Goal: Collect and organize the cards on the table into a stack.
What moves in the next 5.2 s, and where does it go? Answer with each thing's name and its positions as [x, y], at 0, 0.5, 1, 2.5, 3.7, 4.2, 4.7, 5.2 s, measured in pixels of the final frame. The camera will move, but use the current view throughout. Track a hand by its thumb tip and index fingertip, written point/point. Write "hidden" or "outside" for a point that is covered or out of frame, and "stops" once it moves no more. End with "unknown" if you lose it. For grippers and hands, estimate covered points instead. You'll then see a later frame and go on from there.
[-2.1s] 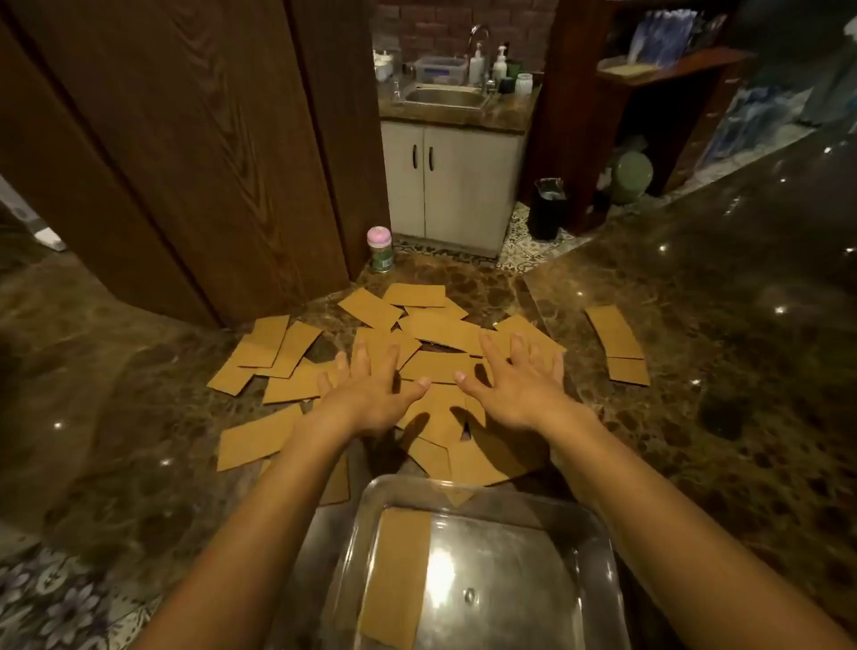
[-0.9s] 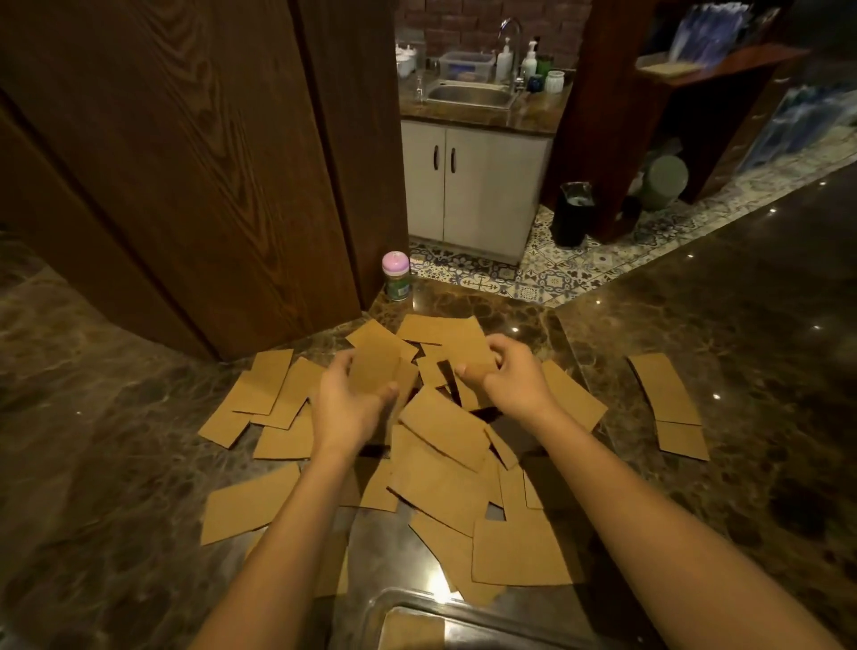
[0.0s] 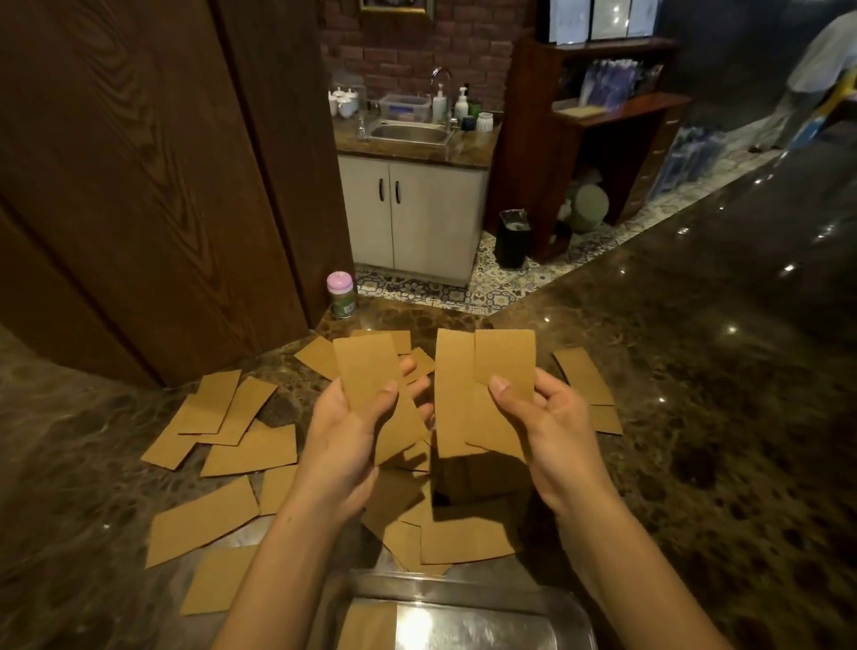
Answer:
stack of brown cardboard cards: [378, 386] [446, 398] [461, 408] [413, 401] [412, 402] [444, 393] [428, 435] [430, 385]
left hand: [395, 385]/[400, 360] [445, 399]/[448, 375] [453, 403]/[441, 373] [425, 399]/[409, 370] [407, 364]/[457, 359] [457, 390]/[488, 401] [411, 377]/[442, 361] [444, 409]/[431, 360]
right hand: [495, 384]/[492, 364] [465, 402]/[472, 377] [494, 402]/[488, 376] [478, 405]/[474, 374] [516, 376]/[499, 345] [443, 404]/[471, 334] [424, 509]/[426, 417] [463, 405]/[504, 399]

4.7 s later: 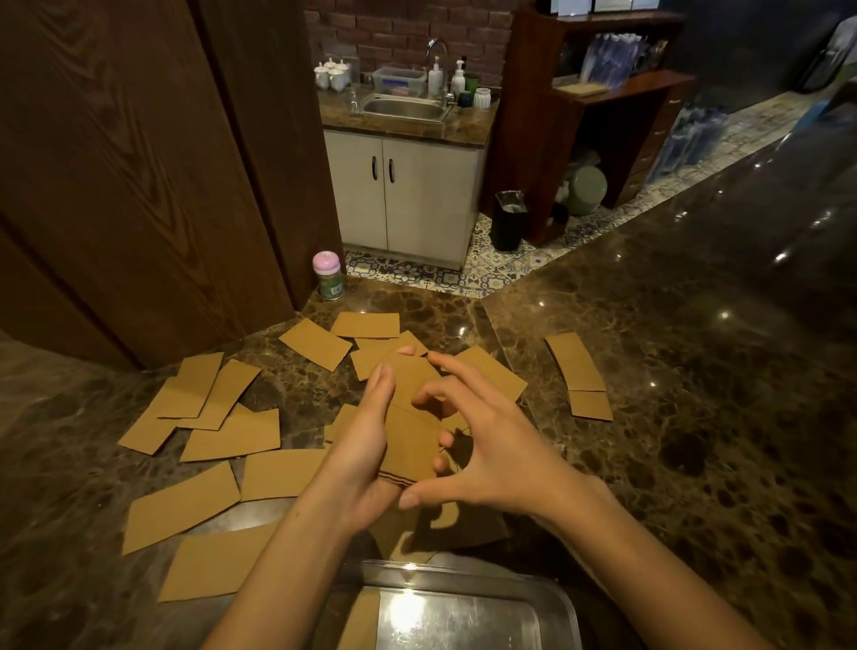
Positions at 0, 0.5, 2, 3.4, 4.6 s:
stack of brown cardboard cards: [411, 422] [417, 370] [444, 337] [417, 366] [426, 359]
left hand: [395, 362]/[427, 346] [432, 395]/[419, 344] [446, 356]/[435, 326] [430, 370]/[415, 334] [444, 398]/[435, 380]
right hand: [405, 499]/[410, 404] [451, 390]/[494, 384] [468, 331]/[471, 314] [517, 373]/[498, 345] [452, 457]/[446, 430]

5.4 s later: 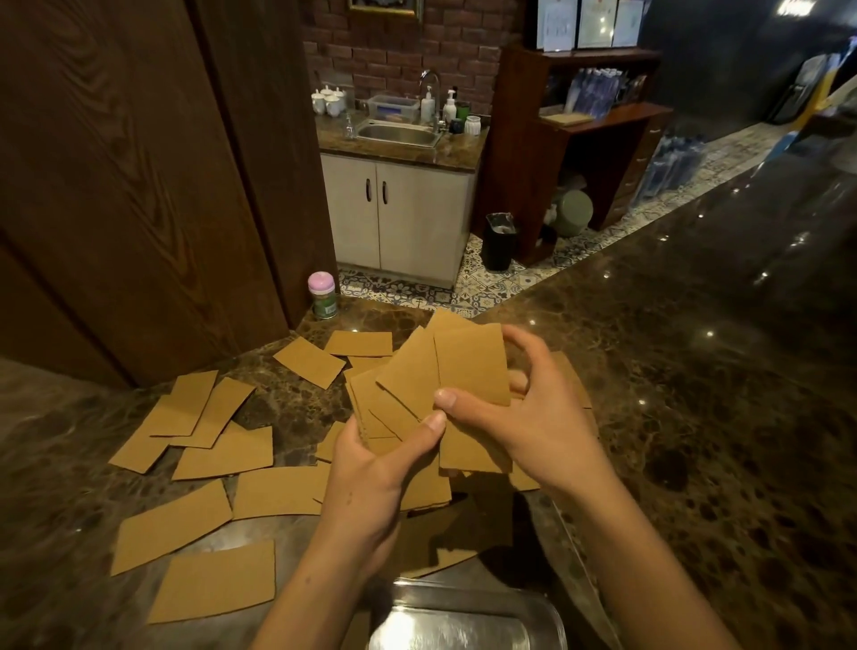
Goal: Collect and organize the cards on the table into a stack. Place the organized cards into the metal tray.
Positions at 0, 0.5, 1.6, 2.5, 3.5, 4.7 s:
stack of brown cardboard cards: [435, 389] [447, 382] [407, 566] outside outside [358, 619]
left hand: [438, 428]/[420, 393] [435, 414]/[427, 386] [430, 476]/[440, 408] [337, 538]/[384, 457] outside/[290, 609] [325, 552]/[330, 502]
right hand: [440, 399]/[486, 330] [470, 387]/[465, 360] outside/[427, 509] outside/[366, 590] outside [313, 648]/[341, 613]

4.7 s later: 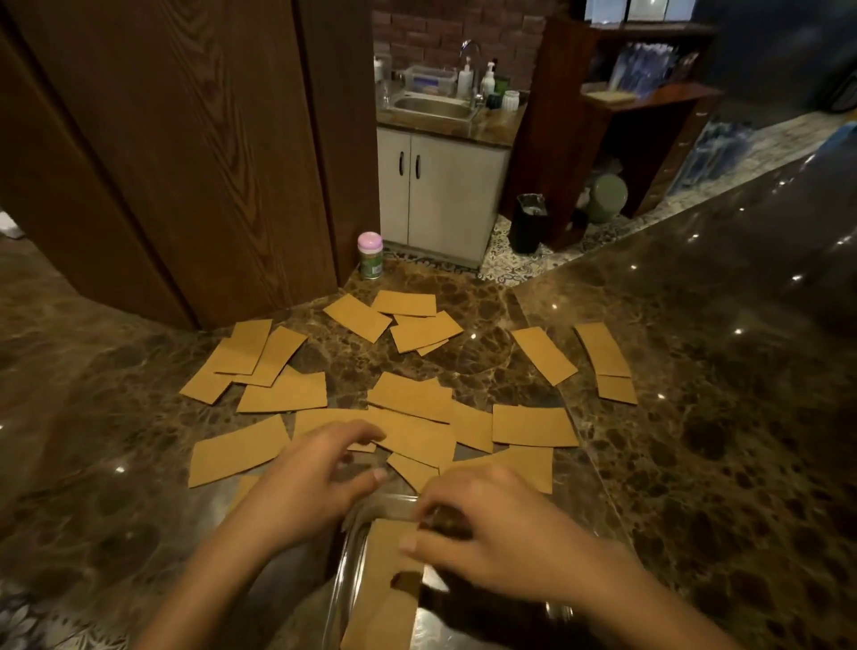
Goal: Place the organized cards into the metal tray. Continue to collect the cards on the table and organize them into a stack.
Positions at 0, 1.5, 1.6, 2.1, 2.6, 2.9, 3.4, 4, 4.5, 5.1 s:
stack of brown cardboard cards: [418, 418] [436, 300] [443, 301] [489, 292] [493, 306] [484, 328] [489, 331] [504, 333] [525, 353] [511, 348]
left hand: [390, 473]/[394, 432] [459, 308]/[416, 299] [476, 311]/[434, 297] [493, 303]/[446, 260] [481, 300]/[507, 290] [490, 309]/[507, 296] [491, 311]/[509, 302] [507, 330]/[514, 305] [516, 360]/[518, 330] [502, 311]/[503, 301]
right hand: [394, 541]/[409, 523] [452, 327]/[448, 326] [461, 326]/[450, 326] [498, 296]/[483, 310] [496, 303]/[512, 264] [592, 273]/[569, 274] [593, 303]/[593, 268] [556, 369]/[525, 342] [537, 336]/[527, 315] [535, 343]/[523, 318]

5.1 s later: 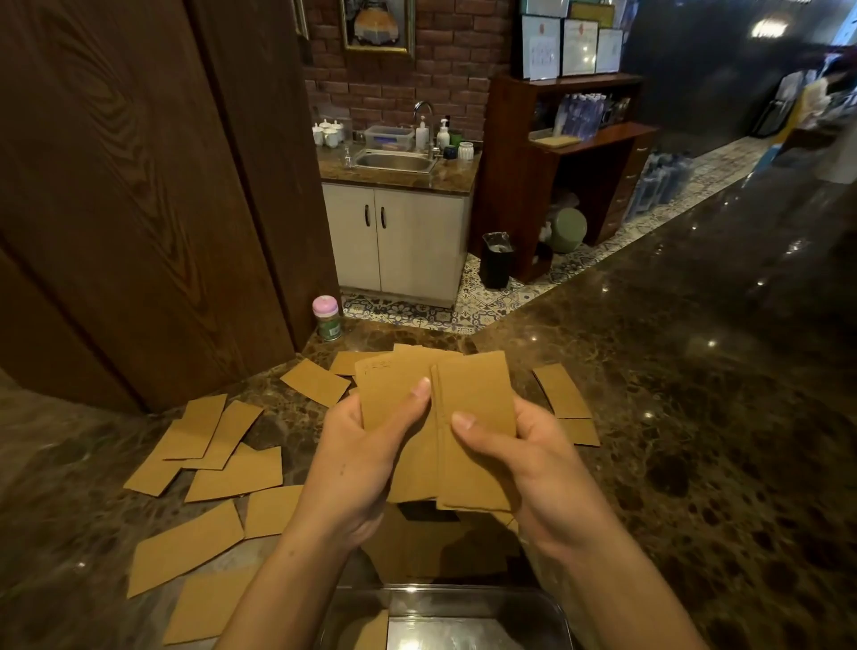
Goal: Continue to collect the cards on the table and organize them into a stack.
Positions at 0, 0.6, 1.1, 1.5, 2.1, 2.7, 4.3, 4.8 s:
stack of brown cardboard cards: [437, 426] [449, 405] [435, 424] [415, 412] [435, 380] [403, 382] [418, 455] [385, 447]
left hand: [423, 390]/[430, 375] [382, 386]/[390, 360] [399, 404]/[413, 365] [419, 425]/[406, 368] [442, 420]/[420, 375] [388, 374]/[392, 350] [415, 393]/[429, 364] [426, 456]/[415, 425]
right hand: [461, 418]/[450, 390] [512, 402]/[499, 372] [498, 458]/[472, 421] [523, 425]/[500, 390] [463, 346]/[461, 328] [460, 376]/[446, 350] [394, 534]/[410, 402] [451, 483]/[456, 428]

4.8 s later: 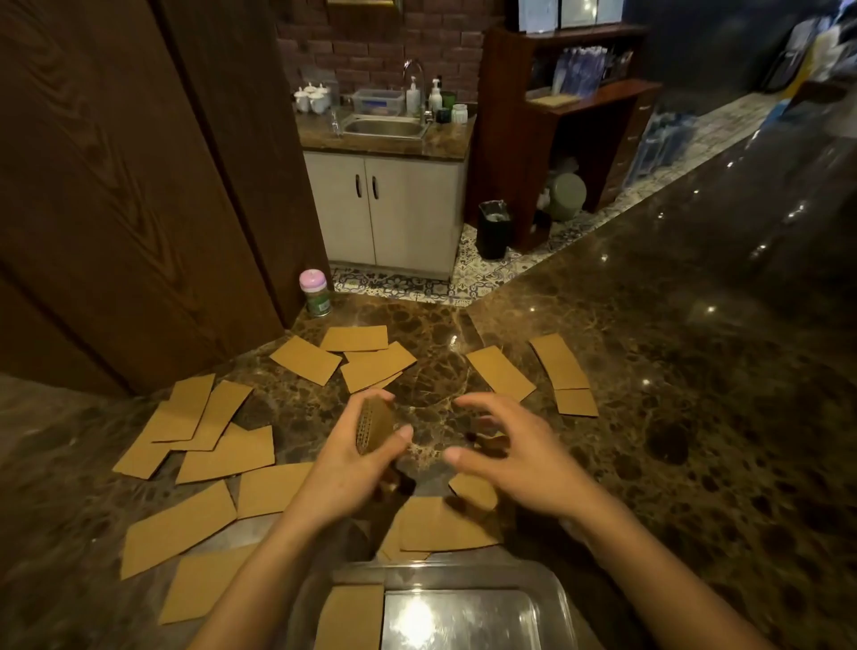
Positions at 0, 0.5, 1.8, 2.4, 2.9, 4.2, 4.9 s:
stack of brown cardboard cards: [375, 425] [382, 456] [400, 415] [391, 421] [389, 420] [372, 440] [380, 435]
left hand: [417, 433]/[406, 401] [404, 515]/[395, 431] [411, 421]/[387, 360] [378, 406]/[378, 356] [418, 446]/[391, 364] [405, 428]/[392, 376] [411, 466]/[384, 373]
right hand: [443, 459]/[449, 402] [461, 501]/[508, 433] [465, 387]/[472, 326] [497, 413]/[485, 412] [447, 484]/[444, 332] [477, 508]/[459, 481] [528, 382]/[519, 352]

